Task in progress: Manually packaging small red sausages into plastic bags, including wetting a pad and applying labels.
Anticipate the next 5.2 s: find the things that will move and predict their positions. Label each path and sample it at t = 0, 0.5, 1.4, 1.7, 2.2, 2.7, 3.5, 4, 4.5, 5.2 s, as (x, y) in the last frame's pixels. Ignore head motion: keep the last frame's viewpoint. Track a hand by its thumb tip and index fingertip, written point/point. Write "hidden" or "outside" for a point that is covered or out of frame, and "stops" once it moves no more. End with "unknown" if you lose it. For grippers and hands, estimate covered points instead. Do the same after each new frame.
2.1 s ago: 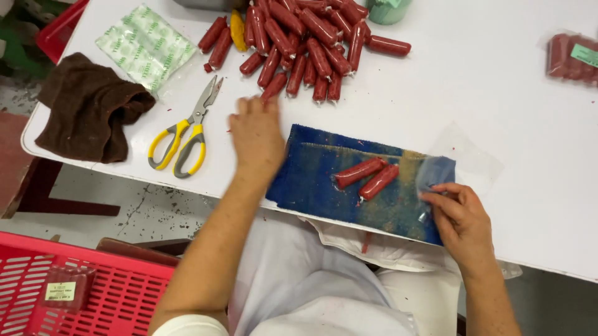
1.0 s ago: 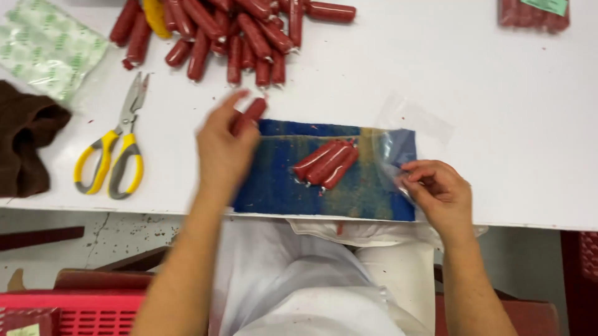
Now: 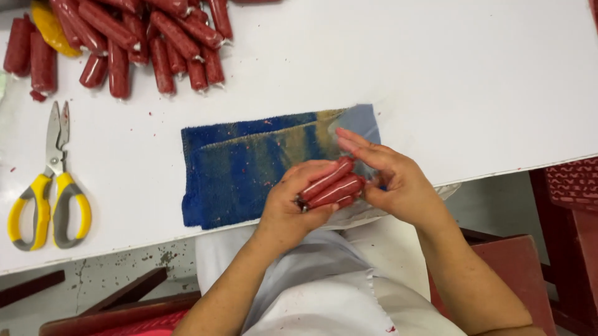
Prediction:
clear plastic bag: (360, 131) (380, 128) (307, 128) (285, 162) (295, 159) (287, 159) (281, 162) (281, 162) (293, 149) (321, 137)
bunch of red sausages: (332, 187) (306, 173) (321, 119) (307, 153) (309, 157) (305, 148) (305, 150) (305, 150) (301, 143) (325, 123)
red sausage: (18, 46) (18, 46) (18, 46) (18, 46) (18, 46) (18, 46) (17, 31) (181, 222) (284, 157) hidden
left hand: (338, 206)/(331, 167) (325, 183)/(307, 161) (301, 162)/(316, 100) (300, 182)/(299, 157) (294, 191)/(295, 171) (289, 185)/(295, 160) (23, 57)/(20, 52) (181, 236)/(171, 218) (293, 171)/(284, 154) (321, 188)/(296, 195)
right hand: (354, 187)/(340, 147) (360, 199)/(315, 154) (341, 156)/(308, 147) (318, 145)/(320, 125) (374, 80)/(375, 68) (321, 143)/(313, 108) (458, 132)/(479, 102) (356, 162)/(341, 141) (335, 158)/(326, 118) (368, 93)/(371, 41)

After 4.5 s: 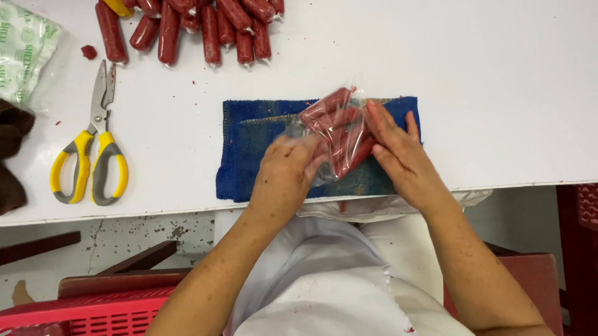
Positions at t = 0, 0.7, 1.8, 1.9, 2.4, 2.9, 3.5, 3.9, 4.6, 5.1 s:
clear plastic bag: (332, 135) (361, 127) (370, 140) (367, 137) (359, 137) (339, 128) (356, 129) (365, 136) (350, 163) (358, 154)
bunch of red sausages: (338, 131) (366, 113) (382, 122) (375, 121) (361, 124) (343, 111) (355, 116) (367, 124) (374, 149) (376, 153)
left hand: (329, 158)/(322, 140) (355, 178)/(328, 183) (316, 236)/(326, 237) (329, 198)/(312, 164) (329, 187)/(327, 192) (321, 187)/(322, 191) (351, 147)/(355, 131) (370, 165)/(355, 139) (290, 167)/(277, 142) (377, 182)/(322, 98)
right hand: (374, 149)/(370, 107) (428, 82)/(440, 28) (367, 223)/(401, 167) (345, 184)/(348, 150) (362, 159)/(350, 144) (331, 142)/(334, 134) (374, 181)/(372, 182) (372, 194)/(371, 196) (381, 137)/(370, 122) (349, 197)/(372, 121)

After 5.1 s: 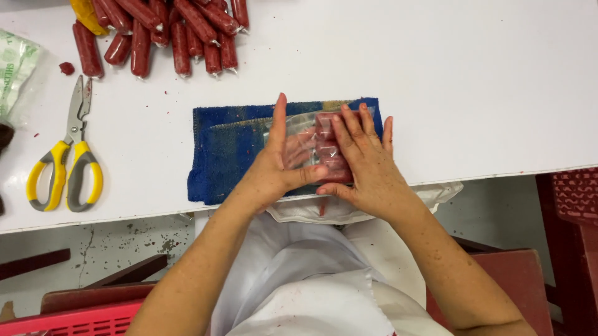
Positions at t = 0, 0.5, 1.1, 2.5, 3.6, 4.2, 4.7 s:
clear plastic bag: (318, 149) (314, 146) (323, 143) (323, 143) (339, 140) (343, 136) (345, 139)
bunch of red sausages: (335, 147) (341, 146) (346, 145) (346, 145) (354, 140) (366, 138) (356, 145)
green paper label: hidden hidden hidden outside (327, 140) (352, 136) (358, 143)
left hand: (333, 173)/(282, 99) (263, 142)/(255, 104) (231, 139)/(228, 113) (223, 161)/(221, 150) (320, 139)/(324, 138) (286, 126)/(300, 137) (298, 170)/(296, 166)
right hand: (316, 193)/(332, 119) (324, 190)/(345, 116) (336, 184)/(348, 115) outside (343, 183)/(358, 94) (369, 118)/(359, 74) (348, 104)/(353, 108)

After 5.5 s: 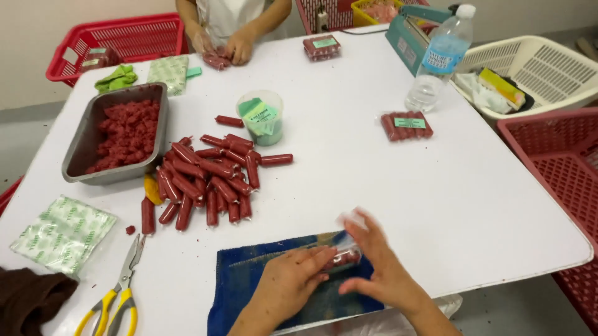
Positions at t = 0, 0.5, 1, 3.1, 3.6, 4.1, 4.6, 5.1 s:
clear plastic bag: (341, 257) (365, 219) (406, 117) (402, 123) stops
bunch of red sausages: (344, 257) (365, 221) (407, 120) stops
green paper label: (355, 232) (365, 216) (403, 108) hidden hidden hidden hidden hidden
small scrap of red meat: (131, 230) (131, 230) (131, 230) (131, 230) (70, 144) hidden hidden hidden
left hand: (326, 277)/(335, 249) (292, 293)/(279, 256) (272, 323)/(268, 300) (110, 243)/(113, 222) (84, 159)/(72, 148) (70, 245)/(81, 229) (94, 255)/(93, 238) (95, 239)/(93, 247)
right hand: (340, 277)/(346, 221) (383, 212)/(415, 172) (420, 107)/(461, 82) unknown

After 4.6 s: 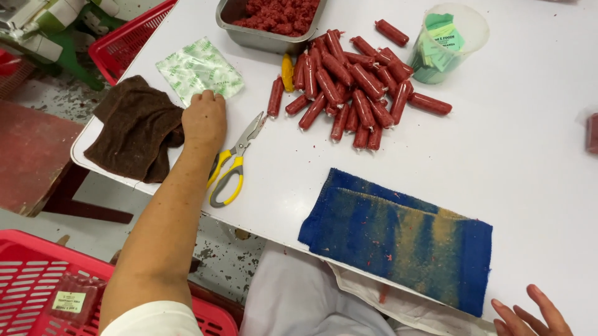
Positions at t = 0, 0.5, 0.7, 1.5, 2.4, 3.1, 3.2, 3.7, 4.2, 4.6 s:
clear plastic bag: (204, 98) (212, 93) (207, 95) (405, 317) (458, 228) (469, 228) (473, 228) (481, 230) (471, 216) (468, 217)
bunch of red sausages: hidden hidden hidden hidden (369, 122) (397, 216) (393, 215) (385, 214) (388, 209) (376, 213)
left hand: (216, 114)/(219, 99) (223, 100)/(217, 106) (222, 108)/(221, 110) (417, 300)/(418, 292) (400, 110)/(372, 88) (397, 243)/(398, 209) (378, 209)/(377, 184) (405, 191)/(404, 170) (402, 227)/(404, 206) (364, 174)/(377, 158)
right hand: outside/(493, 308) (495, 332)/(489, 307) (485, 323)/(475, 303) (427, 334)/(448, 254) (441, 260)/(441, 229) (441, 255)/(441, 252) (446, 254)/(449, 251) (440, 257)/(442, 251) (450, 260)/(439, 252) (455, 260)/(443, 252)

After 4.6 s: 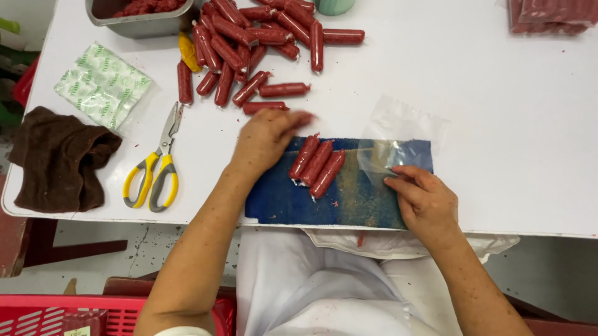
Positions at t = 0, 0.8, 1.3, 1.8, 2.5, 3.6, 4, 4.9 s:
red sausage: (184, 83) (184, 83) (184, 83) (184, 83) (184, 83) (184, 83) (182, 78) (329, 182)
clear plastic bag: (402, 140) (402, 137) (378, 140) (390, 161) (376, 167) (325, 176) (323, 184) (335, 173)
bunch of red sausages: (317, 165) (313, 143) (367, 227) (349, 198) (377, 174) (338, 167) (346, 169) (345, 167)
red sausage: (294, 121) (315, 137) hidden hidden hidden hidden hidden hidden
left hand: (293, 130)/(299, 110) (322, 160)/(332, 143) (341, 252)/(369, 194) (353, 217)/(350, 187) (372, 220)/(375, 167) (331, 194)/(336, 176) (197, 101)/(183, 81) (322, 193)/(325, 183)
right hand: (400, 185)/(387, 182) (399, 193)/(380, 175) (384, 205)/(371, 165) (380, 218)/(344, 175) (361, 226)/(340, 188) (368, 175)/(361, 158) (374, 176)/(359, 150) (374, 176)/(363, 145)

